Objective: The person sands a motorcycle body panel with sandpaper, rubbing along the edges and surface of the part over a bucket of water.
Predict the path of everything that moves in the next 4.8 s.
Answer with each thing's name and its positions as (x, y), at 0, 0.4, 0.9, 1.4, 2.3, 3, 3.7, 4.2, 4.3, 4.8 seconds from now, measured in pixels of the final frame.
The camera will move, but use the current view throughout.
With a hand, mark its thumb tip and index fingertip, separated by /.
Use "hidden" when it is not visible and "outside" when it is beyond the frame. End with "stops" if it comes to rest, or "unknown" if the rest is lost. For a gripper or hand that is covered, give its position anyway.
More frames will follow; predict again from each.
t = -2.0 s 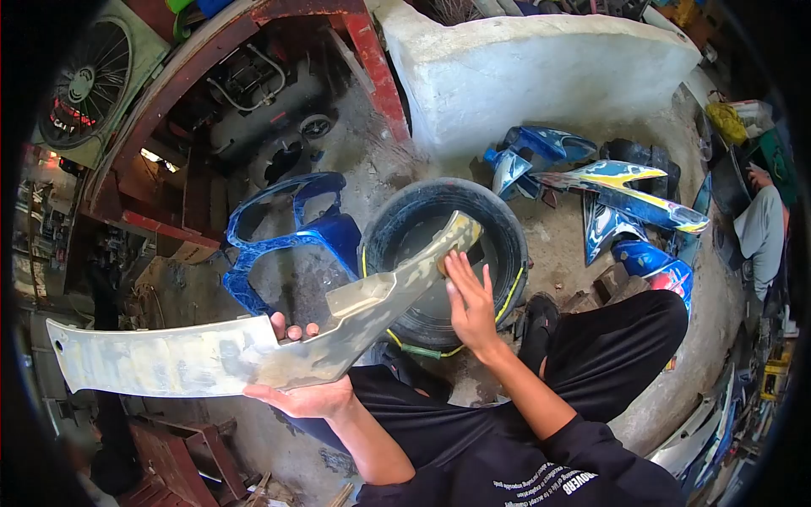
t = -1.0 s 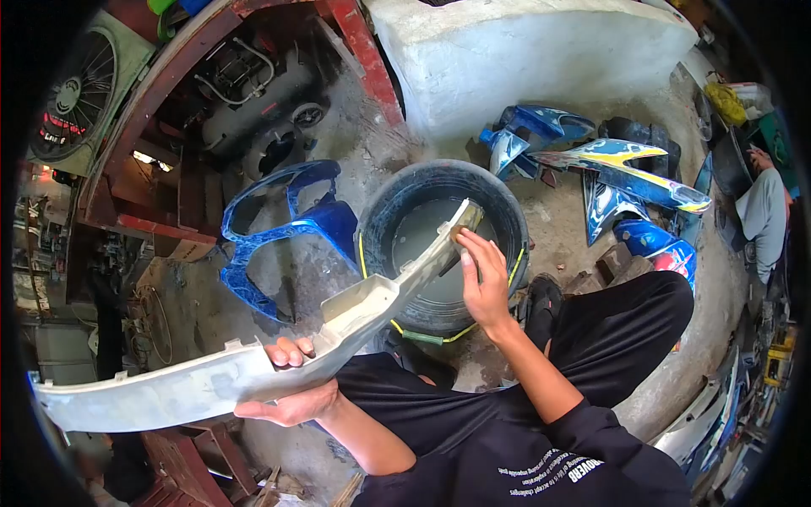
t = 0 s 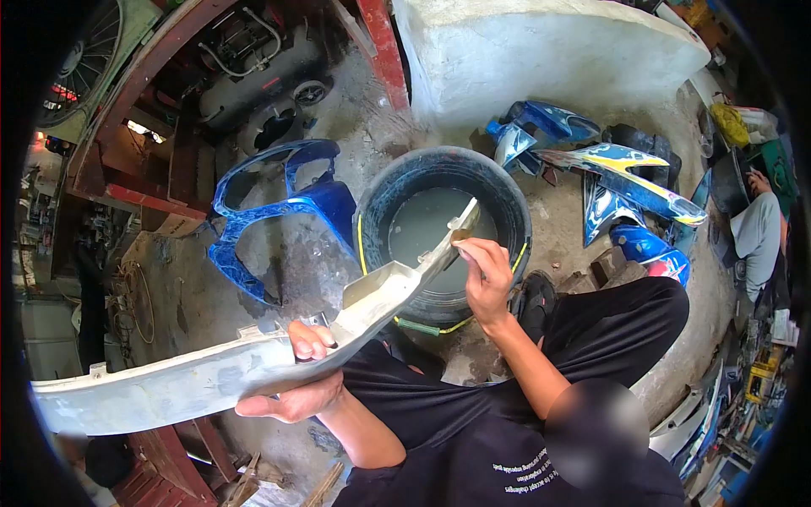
long grey motorcycle body panel: (279, 363) (282, 353) (278, 353) (293, 355) (321, 329) (327, 324) (320, 320) (321, 318) (324, 318) (331, 316)
yellow-brown piece of sandpaper: (461, 238) (474, 241) (455, 255) (440, 242) (431, 268) (432, 262) (423, 257) (407, 267) (409, 271) (417, 265)
left hand: (235, 421)/(260, 334) (233, 406)/(272, 327) (231, 405)/(269, 325) (243, 413)/(274, 319) (284, 383)/(291, 303) (297, 378)/(298, 304) (280, 378)/(289, 299) (289, 376)/(306, 290) (287, 374)/(306, 293) (299, 369)/(305, 295)
right hand: (470, 253)/(461, 242) (474, 250)/(467, 241) (460, 265)/(455, 255) (452, 267)/(442, 255) (455, 300)/(425, 275) (457, 291)/(426, 276) (445, 291)/(414, 272) (428, 288)/(411, 240) (431, 288)/(409, 240) (436, 284)/(414, 237)

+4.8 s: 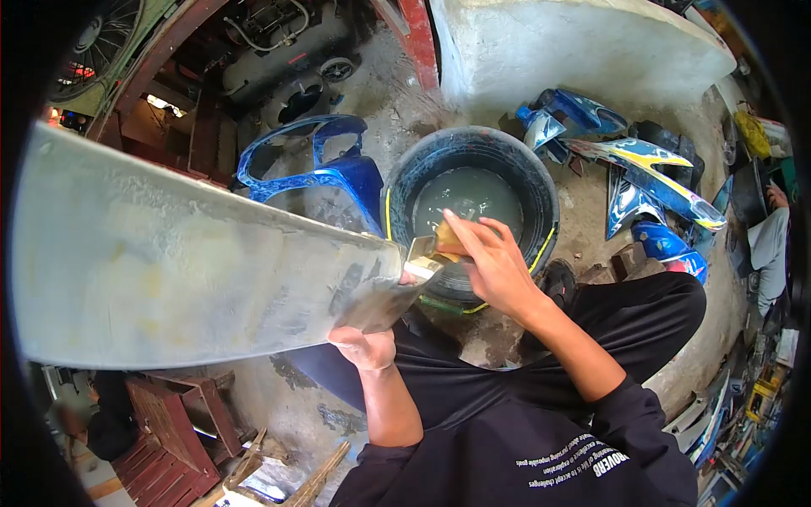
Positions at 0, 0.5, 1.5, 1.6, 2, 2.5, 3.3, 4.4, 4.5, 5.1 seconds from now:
long grey motorcycle body panel: (361, 285) (358, 280) (348, 287) (352, 290) (352, 286) (354, 281) (360, 284) (345, 284) (338, 293) (326, 300)
yellow-brown piece of sandpaper: (450, 240) (457, 241) (451, 238) (447, 236) (450, 249) (452, 238) (442, 253) (441, 248) (439, 251) (421, 312)
left hand: (325, 338)/(333, 263) (315, 334)/(340, 254) (303, 344)/(331, 260) (303, 345)/(327, 263) (310, 341)/(336, 257) (314, 342)/(340, 255) (317, 344)/(342, 258) (306, 350)/(333, 255) (301, 358)/(328, 259) (296, 363)/(318, 257)
right hand: (467, 261)/(449, 209) (477, 267)/(462, 214) (468, 259)/(460, 204) (461, 261)/(453, 205) (469, 271)/(456, 221) (473, 261)/(460, 213) (464, 281)/(448, 259) (461, 292)/(436, 258) (459, 299)/(433, 266) (442, 319)/(416, 290)

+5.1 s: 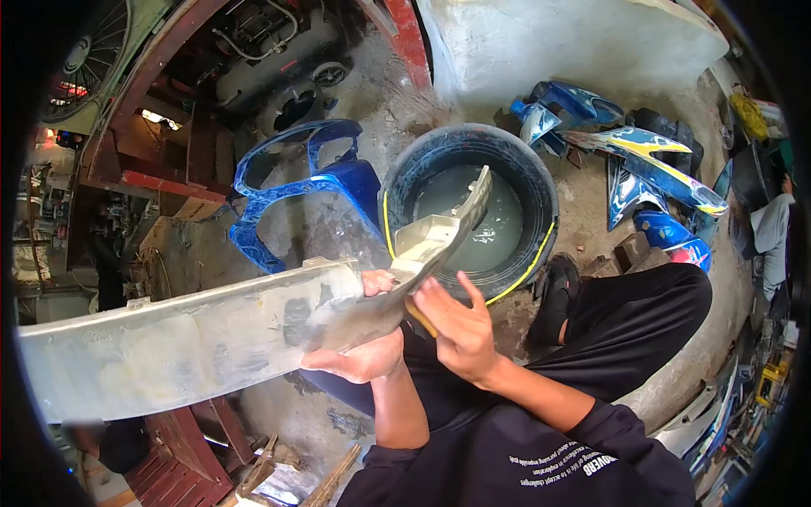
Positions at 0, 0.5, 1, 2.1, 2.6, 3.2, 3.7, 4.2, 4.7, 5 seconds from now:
long grey motorcycle body panel: (323, 308) (319, 309) (309, 301) (311, 296) (307, 298) (302, 296) (302, 295) (303, 296) (282, 307) (283, 307)
yellow-brown piece of sandpaper: (421, 314) (415, 315) (405, 299) (425, 239) (417, 279) (420, 292) (420, 282) (438, 245) (434, 256) (435, 246)
left hand: (296, 372)/(314, 265) (288, 366)/(310, 266) (283, 350)/(304, 265) (288, 343)/(297, 266) (284, 339)/(296, 268) (281, 340)/(295, 271) (281, 336)/(296, 269) (280, 339)/(298, 269) (256, 342)/(271, 280) (259, 342)/(275, 282)
right hand: (443, 320)/(415, 293) (434, 318)/(409, 294) (433, 313)/(399, 290) (444, 279)/(417, 241) (440, 300)/(410, 269) (440, 314)/(410, 291) (444, 307)/(410, 282) (457, 284)/(429, 249) (461, 281)/(426, 255) (453, 282)/(424, 253)

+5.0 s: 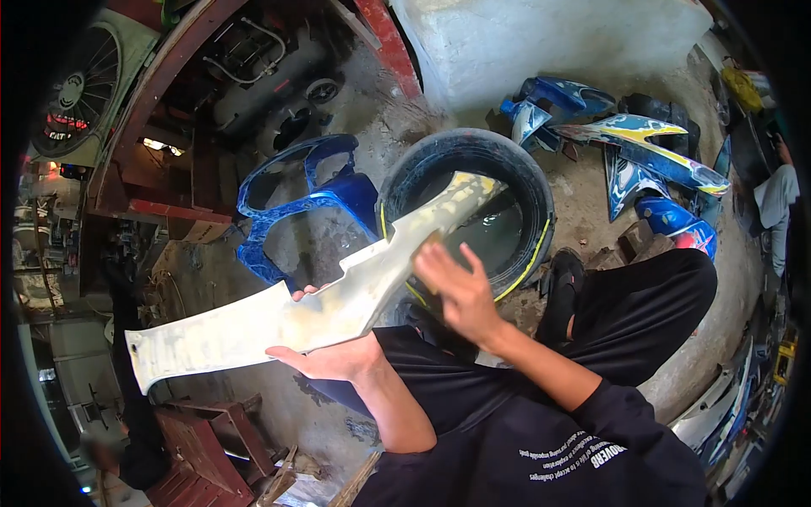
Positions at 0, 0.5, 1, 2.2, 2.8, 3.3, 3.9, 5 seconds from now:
long grey motorcycle body panel: (286, 321) (293, 320) (295, 316) (332, 287) (380, 293) (434, 242) (419, 260) (388, 247)
yellow-brown piece of sandpaper: (428, 253) (421, 260) (396, 301) (436, 276) (482, 263) (526, 253) (506, 262) (466, 264)
left hand: (266, 354)/(278, 298) (272, 351)/(284, 297) (274, 347)/(286, 291) (303, 331)/(321, 260) (366, 362)/(366, 247) (443, 236)/(427, 204) (424, 257)/(425, 220) (417, 239)/(413, 200)
right hand: (450, 287)/(418, 261) (442, 288)/(411, 264) (420, 322)/(385, 307) (460, 306)/(428, 284) (505, 304)/(487, 273) (534, 288)/(530, 253) (516, 299)/(510, 260) (484, 298)/(451, 278)

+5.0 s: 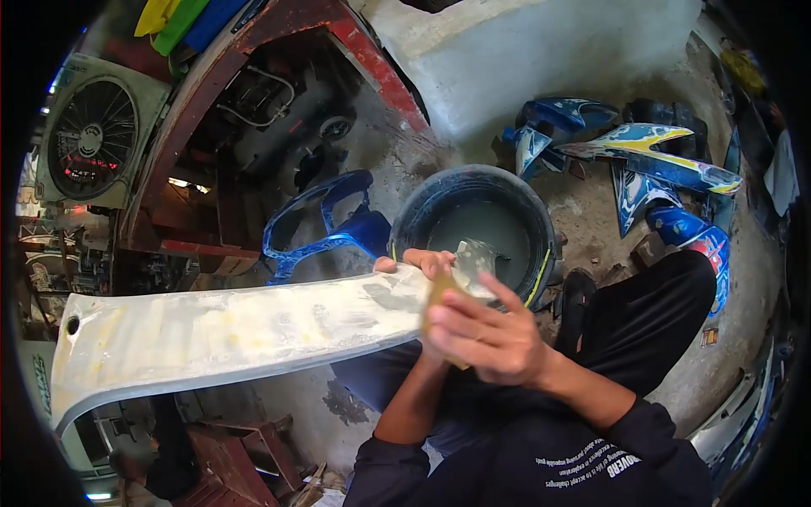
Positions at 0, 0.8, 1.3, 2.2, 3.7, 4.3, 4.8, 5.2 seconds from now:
long grey motorcycle body panel: (378, 304) (335, 290) (337, 303) (356, 304) (340, 304) stops
yellow-brown piece of sandpaper: (444, 314) (370, 308) (333, 328) (399, 325) (372, 294) (378, 297) (373, 314) (366, 310)
left hand: (400, 297)/(397, 263) (390, 274)/(383, 249) (358, 280)/(387, 264) (366, 287)/(387, 260) (371, 281)/(391, 229) (360, 281)/(374, 228) (351, 288)/(370, 227) (348, 283)/(366, 225)
right hand: (463, 340)/(427, 329) (413, 330)/(363, 317) (389, 349)/(332, 339) (423, 359)/(386, 344) (405, 335)/(373, 305) (396, 333)/(365, 300) (395, 352)/(362, 320) (389, 345)/(357, 319)

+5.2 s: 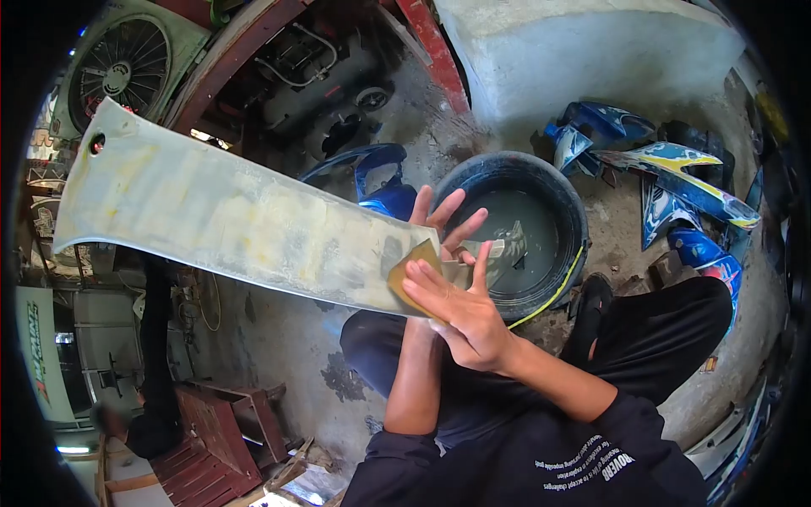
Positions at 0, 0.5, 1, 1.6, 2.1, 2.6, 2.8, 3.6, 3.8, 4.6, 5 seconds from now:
long grey motorcycle body panel: (380, 266) (385, 272) (397, 280) (398, 284) (402, 285) (405, 284) (405, 286) (402, 283) (403, 284) (393, 277) (400, 282)
yellow-brown piece of sandpaper: (414, 275) (422, 279) (464, 287) (464, 268) (467, 271) (471, 274) (474, 278) (450, 281) (472, 293) (419, 284) (463, 317)
left hand: (399, 244)/(420, 188) (394, 251)/(421, 193) (424, 256)/(424, 201) (427, 261)/(440, 229) (429, 256)/(444, 240) (432, 254)/(451, 242) (436, 260)/(451, 241) (429, 257)/(450, 237) (423, 258)/(444, 237) (409, 252)/(436, 233) (405, 257)/(432, 231)
right hand: (432, 316)/(406, 283) (437, 317)/(411, 290) (473, 313)/(459, 282) (481, 299)/(466, 271) (482, 303)/(469, 279) (478, 305)/(465, 279) (483, 309)/(465, 284) (464, 308)/(445, 285) (483, 311)/(466, 290) (433, 324)/(407, 295) (469, 333)/(451, 313)

